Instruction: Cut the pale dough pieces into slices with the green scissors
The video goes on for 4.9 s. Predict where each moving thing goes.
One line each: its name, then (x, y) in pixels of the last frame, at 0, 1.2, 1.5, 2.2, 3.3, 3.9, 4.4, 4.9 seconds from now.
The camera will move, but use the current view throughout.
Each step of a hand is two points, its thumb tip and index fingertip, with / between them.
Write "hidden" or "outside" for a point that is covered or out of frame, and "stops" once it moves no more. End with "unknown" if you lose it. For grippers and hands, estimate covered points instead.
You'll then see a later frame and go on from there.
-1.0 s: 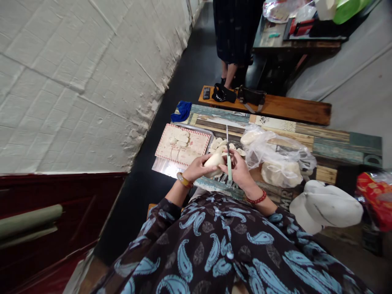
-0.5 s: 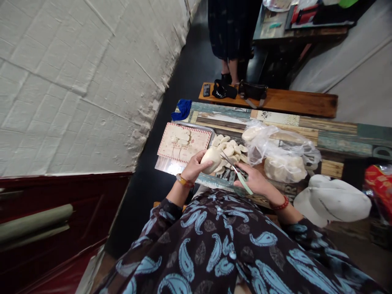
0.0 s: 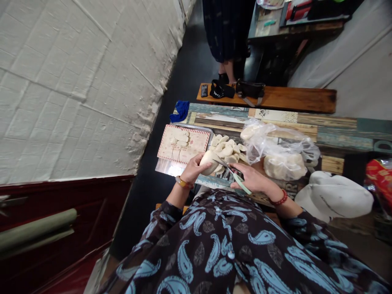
green-handled scissors: (235, 175) (232, 173) (231, 173) (229, 172) (233, 170) (253, 170) (252, 172) (254, 156)
pale dough piece: (209, 163) (214, 162) (213, 162) (214, 162) (218, 160) (241, 162) (228, 163) (228, 158)
left hand: (212, 164)/(212, 155) (217, 159)/(218, 157) (217, 159)/(218, 157) (217, 158)/(217, 158) (225, 160)/(224, 159) (245, 163)/(242, 161) (232, 161)/(229, 160) (232, 154)/(230, 154)
right hand: (230, 186)/(226, 166) (227, 180)/(224, 166) (226, 178)/(223, 170) (226, 179)/(224, 170) (228, 172)/(228, 171) (248, 169)/(248, 167) (246, 172)/(247, 167) (250, 152)/(246, 151)

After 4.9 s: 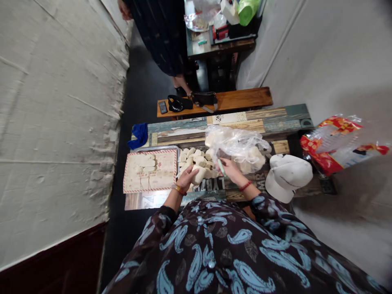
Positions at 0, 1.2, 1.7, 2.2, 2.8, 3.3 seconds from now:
green-handled scissors: (220, 164) (218, 168) (229, 172) (231, 177) (228, 174) (228, 174)
pale dough piece: (198, 174) hidden (214, 168) (213, 161) (225, 174) (207, 146)
clear plastic bag: (234, 145) (234, 145) (234, 145) (234, 145) (234, 141) (227, 140)
right hand: (216, 161)/(213, 161) (220, 174)/(216, 167) (231, 180)/(228, 170) (236, 182)/(230, 175) (227, 143)/(224, 139) (224, 135)/(219, 136)

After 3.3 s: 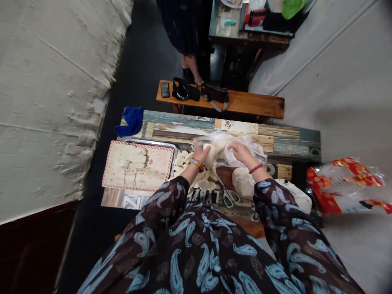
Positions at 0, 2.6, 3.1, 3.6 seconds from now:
pale dough piece: (209, 155) hidden (194, 150) (209, 153)
pale dough piece: hidden (221, 150) (227, 179) hidden
clear plastic bag: (230, 149) (224, 147) (218, 145) (229, 147)
right hand: (232, 148)/(226, 147) (228, 147)/(226, 144) (227, 176)/(222, 171) (203, 160)/(210, 146)

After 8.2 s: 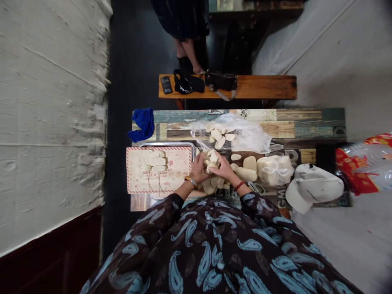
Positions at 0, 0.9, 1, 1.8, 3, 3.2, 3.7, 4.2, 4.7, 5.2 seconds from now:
pile of pale dough slices: (212, 162) (232, 131) (231, 131) (225, 139) (221, 162) (223, 137) stops
left hand: (213, 174)/(205, 152) (229, 138)/(227, 120) (225, 139)/(223, 123) (205, 157)/(206, 161) (218, 170)/(218, 155) (221, 144)/(221, 132) (209, 157)/(207, 148) (223, 197)/(222, 184) (221, 159)/(216, 155) (223, 172)/(221, 165)

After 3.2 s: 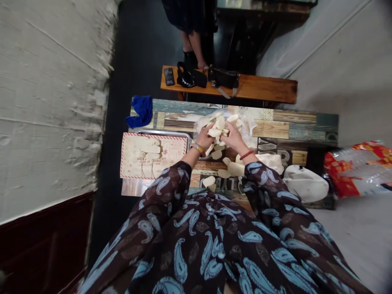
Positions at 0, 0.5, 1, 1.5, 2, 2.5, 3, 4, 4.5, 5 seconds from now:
clear plastic bag: (234, 124) (234, 124) (234, 124) (234, 124) (234, 124) (234, 124) (223, 130) (214, 127) (222, 132) (225, 132)
pile of pale dough slices: (218, 131) (217, 132) (219, 132) (219, 132) (219, 132) (219, 132) (219, 131) (210, 132) (217, 132) (217, 132)
left hand: (215, 137)/(216, 126) (202, 149)/(202, 140) (213, 189)/(213, 177) (214, 152)/(210, 148) (215, 165)/(214, 158) (221, 170)/(220, 167) (211, 142)/(207, 136) (186, 124)/(184, 126) (192, 128)/(188, 124) (190, 134)/(186, 133)
right hand: (221, 137)/(223, 121) (221, 144)/(216, 133) (220, 163)/(214, 154) (228, 138)/(227, 136) (226, 166)/(227, 158) (236, 151)/(234, 147) (229, 138)/(233, 129) (216, 125)/(214, 119) (191, 161)/(188, 154) unknown

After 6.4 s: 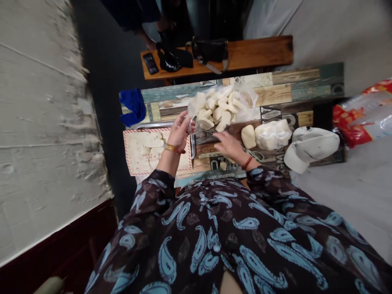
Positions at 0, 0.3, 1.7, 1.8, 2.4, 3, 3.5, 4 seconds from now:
pale dough piece: (228, 155) (228, 155) (249, 120) (251, 116) (262, 105) (305, 73) (367, 56) outside
clear plastic bag: (224, 106) (224, 108) (220, 108) (219, 108) (221, 106) (230, 102) (241, 107) (249, 120)
pile of pale dough slices: (217, 110) (217, 110) (217, 110) (217, 110) (217, 110) (223, 106) (224, 113) (231, 127)
left hand: (190, 117)/(189, 114) (199, 143)/(196, 134) (207, 134)/(204, 134) (206, 133)/(205, 133) (237, 104)/(235, 102) (196, 133)/(192, 133) (186, 133)/(184, 144) (173, 160)/(175, 169)
right hand: (215, 146)/(213, 135) (214, 167)/(211, 167) unknown

